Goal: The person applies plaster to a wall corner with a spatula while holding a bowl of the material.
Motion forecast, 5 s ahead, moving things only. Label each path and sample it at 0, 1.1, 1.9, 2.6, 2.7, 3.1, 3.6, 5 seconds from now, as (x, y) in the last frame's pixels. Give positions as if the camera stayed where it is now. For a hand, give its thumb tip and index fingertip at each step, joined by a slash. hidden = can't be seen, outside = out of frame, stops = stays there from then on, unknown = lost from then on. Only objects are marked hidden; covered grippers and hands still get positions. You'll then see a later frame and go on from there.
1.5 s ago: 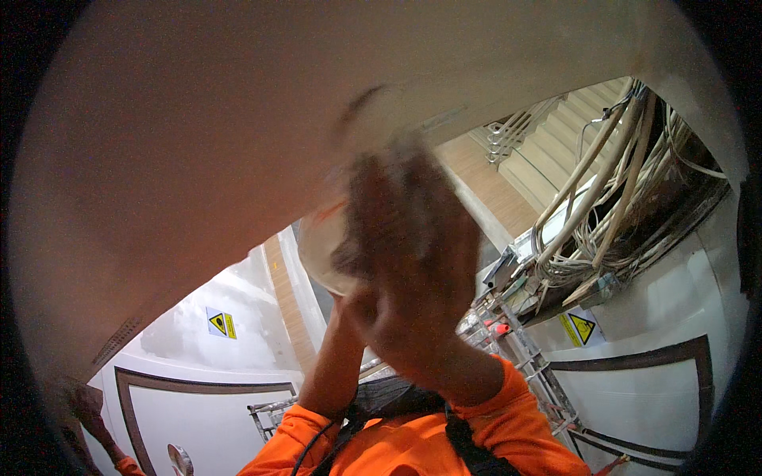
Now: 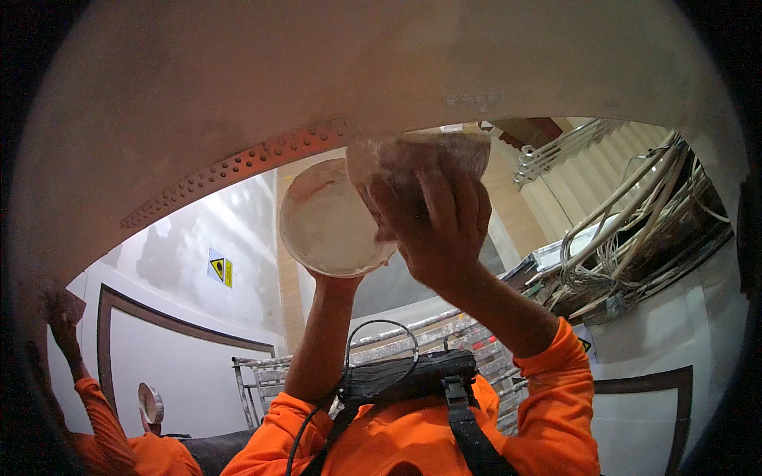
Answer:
white bowl of plaster: (338, 219) (431, 211) (518, 176) (308, 228) (290, 235) (291, 244) (334, 235) (486, 176)
flat plaster spatula: (417, 167) (452, 104) (657, 156) (403, 189) (332, 211) (327, 183) (284, 137) (566, 131)
left hand: (345, 229)/(336, 186) (385, 201)/(430, 159) (479, 180)/(500, 148) (268, 257)/(283, 207) (254, 266)/(265, 214) (249, 267)/(273, 216) (286, 263)/(295, 206) (469, 157)/(488, 135)
right hand: (383, 219)/(381, 182) (509, 161)/(489, 133) (632, 158)/(636, 147) (382, 210)/(405, 174) (338, 251)/(348, 219) (328, 210)/(306, 179) (318, 220)/(281, 196) (555, 158)/(570, 133)

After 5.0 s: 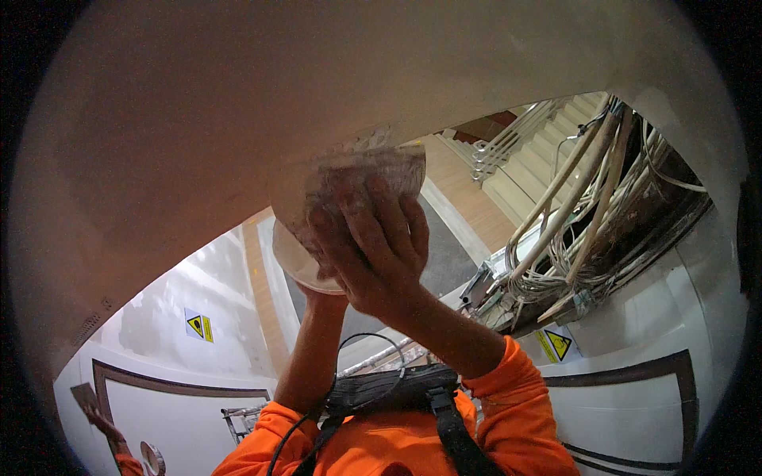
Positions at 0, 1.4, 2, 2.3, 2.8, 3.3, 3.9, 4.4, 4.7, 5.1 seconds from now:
white bowl of plaster: (312, 250) (332, 237) (334, 249) (327, 256) (345, 261) (334, 255) (347, 260) (352, 247) (341, 247) (368, 260)
flat plaster spatula: (348, 190) (409, 181) (409, 254) (437, 240) (384, 277) (470, 275) (420, 300) (459, 276) (473, 280) (412, 261)
left hand: (281, 241)/(313, 199) (309, 220)/(358, 193) (324, 272)/(318, 205) (310, 273)/(328, 221) (285, 268)/(322, 231) (286, 255)/(327, 226) (296, 260)/(337, 233) (303, 251)/(345, 224) (281, 248)/(323, 212) (305, 245)/(353, 219)
right hand: (347, 227)/(338, 198) (403, 250)/(391, 213) (398, 272)/(400, 237) (442, 282)/(461, 233) (386, 318)/(383, 277) (479, 300)/(484, 260) (432, 297)/(426, 278) (417, 304)/(448, 283) (464, 302)/(470, 276) (441, 281)/(426, 266)

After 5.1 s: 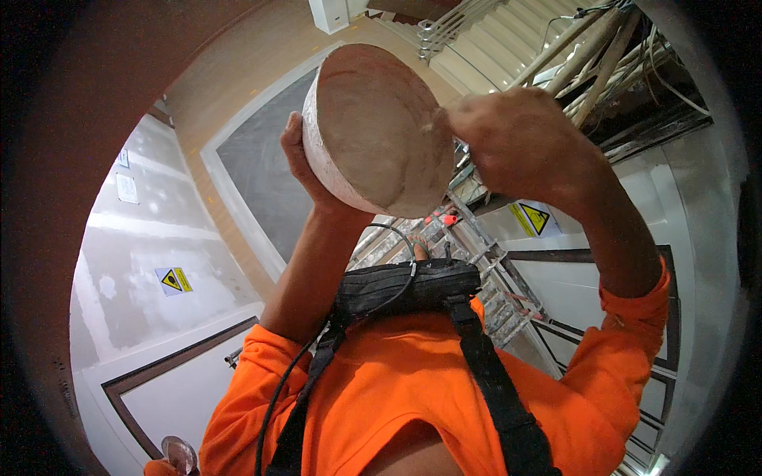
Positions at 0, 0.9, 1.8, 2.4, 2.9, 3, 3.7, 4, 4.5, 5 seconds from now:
white bowl of plaster: (376, 131) (394, 154) (522, 23) (542, 7) (522, 12) (499, 4) (539, 20) (528, 19) (555, 16) (554, 16)
flat plaster spatula: (437, 125) (406, 153) (627, 15) outside outside outside outside outside outside outside
left hand: (281, 128)/(347, 81) (323, 130)/(394, 101) outside outside outside outside outside outside outside outside
right hand: (480, 149)/(457, 131) (423, 161)/(397, 150) (620, 29)/(639, 14) unknown

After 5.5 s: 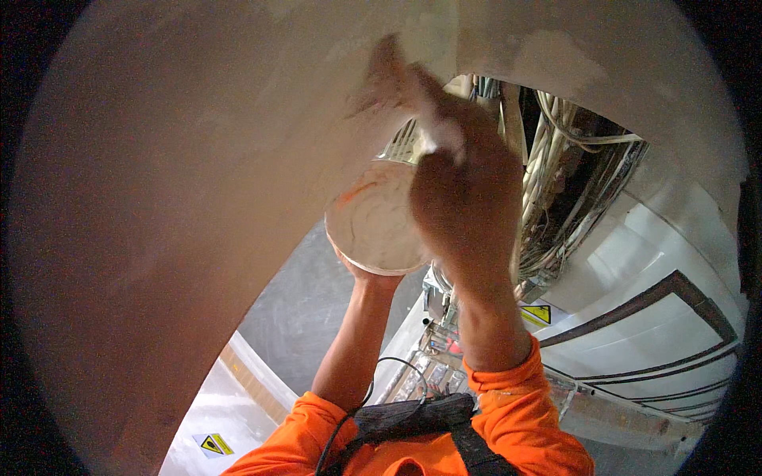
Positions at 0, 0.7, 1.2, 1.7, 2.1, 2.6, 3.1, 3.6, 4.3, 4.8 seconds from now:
white bowl of plaster: (381, 219) (365, 224) (384, 202) (361, 213) (377, 194) (362, 208) (346, 225) (369, 218) (382, 202) (348, 247)
flat plaster spatula: (417, 98) (447, 78) (488, 127) (448, 74) (330, 177) (407, 111) (378, 145) (462, 72) (311, 247) (378, 185)
left hand: (331, 219)/(370, 179) (310, 229)/(344, 189) (332, 205)/(362, 168) (310, 220)/(339, 183) (305, 220)/(341, 181) unknown
right hand: (435, 154)/(413, 82) (423, 118)/(456, 70) (487, 164)/(494, 110) (443, 119)/(458, 53) (364, 220)/(368, 133) (422, 171)/(417, 91) (383, 204)/(377, 152) (449, 117)/(454, 73) (352, 299)/(299, 256) (379, 237)/(367, 202)

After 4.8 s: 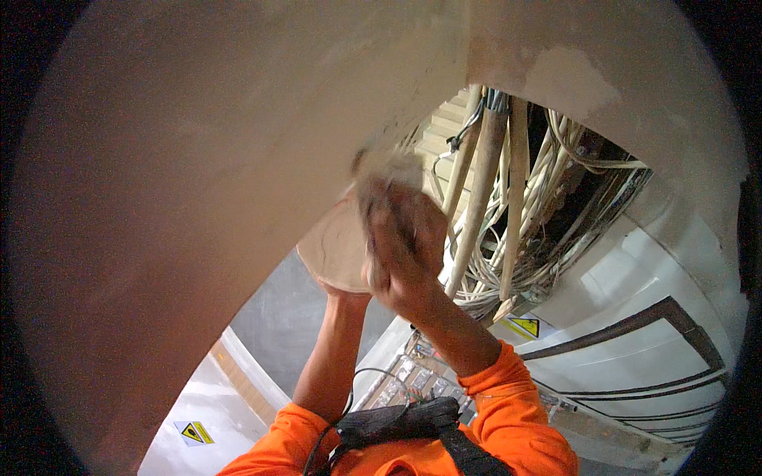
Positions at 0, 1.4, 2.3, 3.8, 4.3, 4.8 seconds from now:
white bowl of plaster: (345, 244) (373, 222) (347, 225) (372, 244) (363, 233) (345, 243)
flat plaster spatula: (383, 184) (446, 165) (379, 241) (478, 124) (497, 134) (437, 184)
left hand: (315, 244)/(341, 211) (339, 217)/(370, 182) (300, 225)/(333, 188) (312, 241)/(344, 206) (311, 233)/(342, 199) (298, 252)/(329, 212)
right hand: (379, 236)/(372, 200) (399, 192)/(412, 156) (379, 230)/(398, 197) (453, 155)/(465, 132) (459, 175)/(472, 145) (411, 217)/(421, 149)

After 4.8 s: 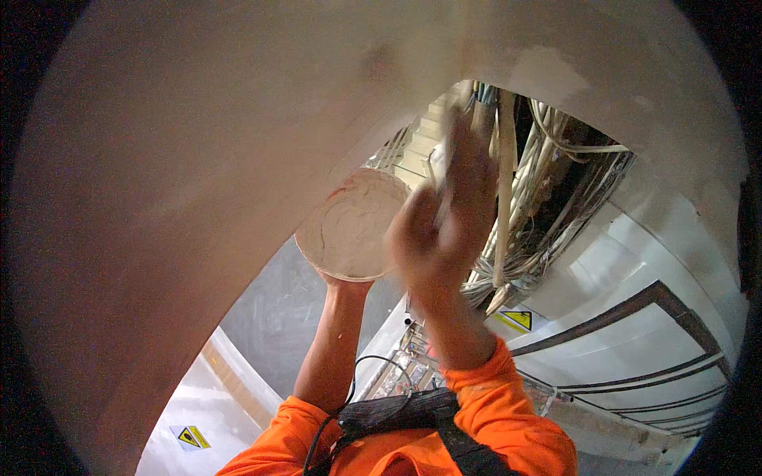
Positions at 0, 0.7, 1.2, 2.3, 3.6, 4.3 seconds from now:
white bowl of plaster: (354, 225) (376, 221) (361, 237) (362, 248) (344, 259) (331, 237)
flat plaster spatula: (450, 155) (472, 54) (428, 119) (472, 133) (363, 159) (356, 269)
left hand: (309, 233)/(338, 196) (318, 220)/(358, 180) (306, 241)/(339, 203) (309, 249)/(341, 216) (316, 268)/(344, 228) (301, 262)/(333, 216)
right hand: (426, 186)/(439, 124) (471, 88)/(465, 43) (420, 176)/(421, 114) (438, 164)/(453, 127) (354, 218)/(358, 168) (396, 216)/(415, 196)

